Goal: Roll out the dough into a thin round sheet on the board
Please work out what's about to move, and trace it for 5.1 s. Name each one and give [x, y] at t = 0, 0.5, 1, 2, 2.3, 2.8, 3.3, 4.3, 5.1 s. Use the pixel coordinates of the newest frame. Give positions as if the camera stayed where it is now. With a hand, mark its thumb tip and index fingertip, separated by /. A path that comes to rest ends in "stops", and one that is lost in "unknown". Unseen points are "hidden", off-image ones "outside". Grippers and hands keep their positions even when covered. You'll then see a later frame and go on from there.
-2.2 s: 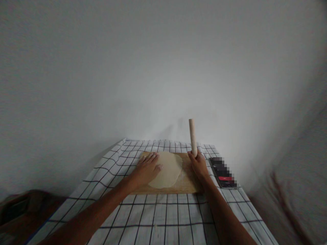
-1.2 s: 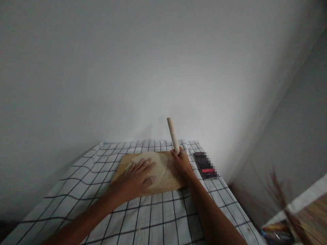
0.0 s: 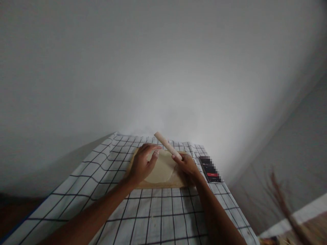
wooden rolling pin: [169, 147] [160, 172] [164, 170] [163, 164] [164, 165] [166, 169] [163, 161] stops
left hand: [157, 151]/[161, 149] [154, 153]/[159, 146] [158, 158]/[161, 152] [157, 157]/[158, 151] [157, 159]/[158, 152] [161, 162]/[161, 154] [157, 158]/[157, 152] [160, 159]/[160, 154] [157, 158]/[157, 153]
right hand: [174, 156]/[176, 162] [171, 182]/[179, 180] [175, 157]/[173, 158] [171, 151]/[169, 149] [174, 156]/[171, 152] [177, 162]/[174, 158] unknown

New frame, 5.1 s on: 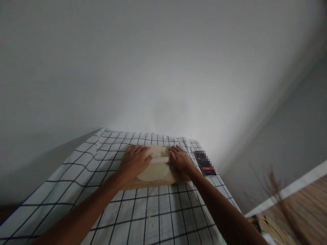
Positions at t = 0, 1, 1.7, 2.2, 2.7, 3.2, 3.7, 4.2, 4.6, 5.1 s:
wooden rolling pin: [159, 160] [159, 156] [156, 156] [159, 161] [152, 153] [155, 153] [156, 159] [151, 155] [155, 153] [150, 160]
left hand: [151, 155]/[151, 149] [154, 157]/[154, 150] [148, 152]/[148, 147] [150, 155]/[152, 148] [149, 152]/[149, 148] [148, 152]/[148, 147] [142, 147]/[148, 144] [137, 150]/[138, 144] [149, 139]/[150, 139] [135, 159]/[139, 149]
right hand: [171, 153]/[167, 150] [172, 146]/[171, 148] [168, 149]/[165, 148] [172, 164]/[170, 153] [157, 141]/[156, 141] [165, 147]/[163, 145] [170, 165]/[168, 163] [165, 155]/[162, 152] [170, 154]/[165, 153] [166, 160]/[162, 158]

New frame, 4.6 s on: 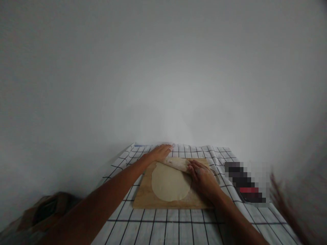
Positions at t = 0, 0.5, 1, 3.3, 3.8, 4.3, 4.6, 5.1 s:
wooden rolling pin: [177, 165] [170, 174] [178, 171] [176, 175] [174, 177] [183, 169] [178, 172] [171, 185]
left hand: [170, 150]/[172, 149] [156, 173]/[160, 162] [176, 152]/[173, 157] unknown
right hand: [191, 168]/[187, 165] [186, 176]/[183, 173] [187, 180]/[185, 173] [186, 175]/[184, 171] [185, 180]/[183, 174] [191, 173]/[188, 171] [188, 177]/[185, 175] [184, 189]/[182, 188]

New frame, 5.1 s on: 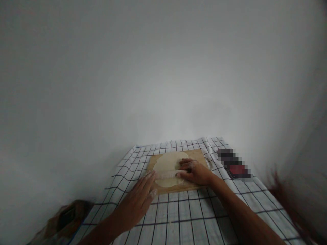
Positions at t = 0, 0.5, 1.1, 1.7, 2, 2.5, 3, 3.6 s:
wooden rolling pin: [169, 174] [178, 161] [172, 172] [175, 167] [179, 163] [175, 176] [176, 170] [178, 173]
left hand: [153, 192]/[157, 175] [173, 149]/[176, 147] [158, 178]/[164, 166] [164, 164]/[168, 157] [171, 154]/[174, 148] [161, 191]/[169, 175] [167, 165]/[171, 157] [167, 174]/[171, 164]
right hand: [179, 175]/[179, 175] [184, 163]/[181, 161] [181, 171]/[179, 171] [183, 165]/[182, 168] [186, 161]/[183, 162] [186, 166]/[180, 164] [186, 163]/[181, 162] [188, 164]/[186, 160]

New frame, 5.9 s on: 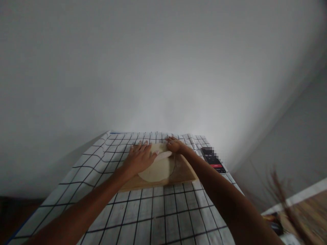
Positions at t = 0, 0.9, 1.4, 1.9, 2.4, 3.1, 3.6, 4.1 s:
wooden rolling pin: [160, 157] [163, 167] [172, 157] [177, 151] [174, 155] [170, 174] [166, 166] [167, 154]
left hand: [156, 155]/[152, 145] [158, 163]/[163, 154] [181, 136]/[174, 145] [189, 131]/[183, 140] [180, 136]/[178, 138] [161, 194]/[166, 172] [159, 169]/[162, 159] unknown
right hand: [168, 145]/[165, 144] [174, 168]/[170, 165] [180, 165]/[177, 155] [189, 157]/[185, 152] [185, 159]/[181, 155] [178, 179]/[177, 167] [179, 169]/[178, 163] [184, 161]/[182, 156]

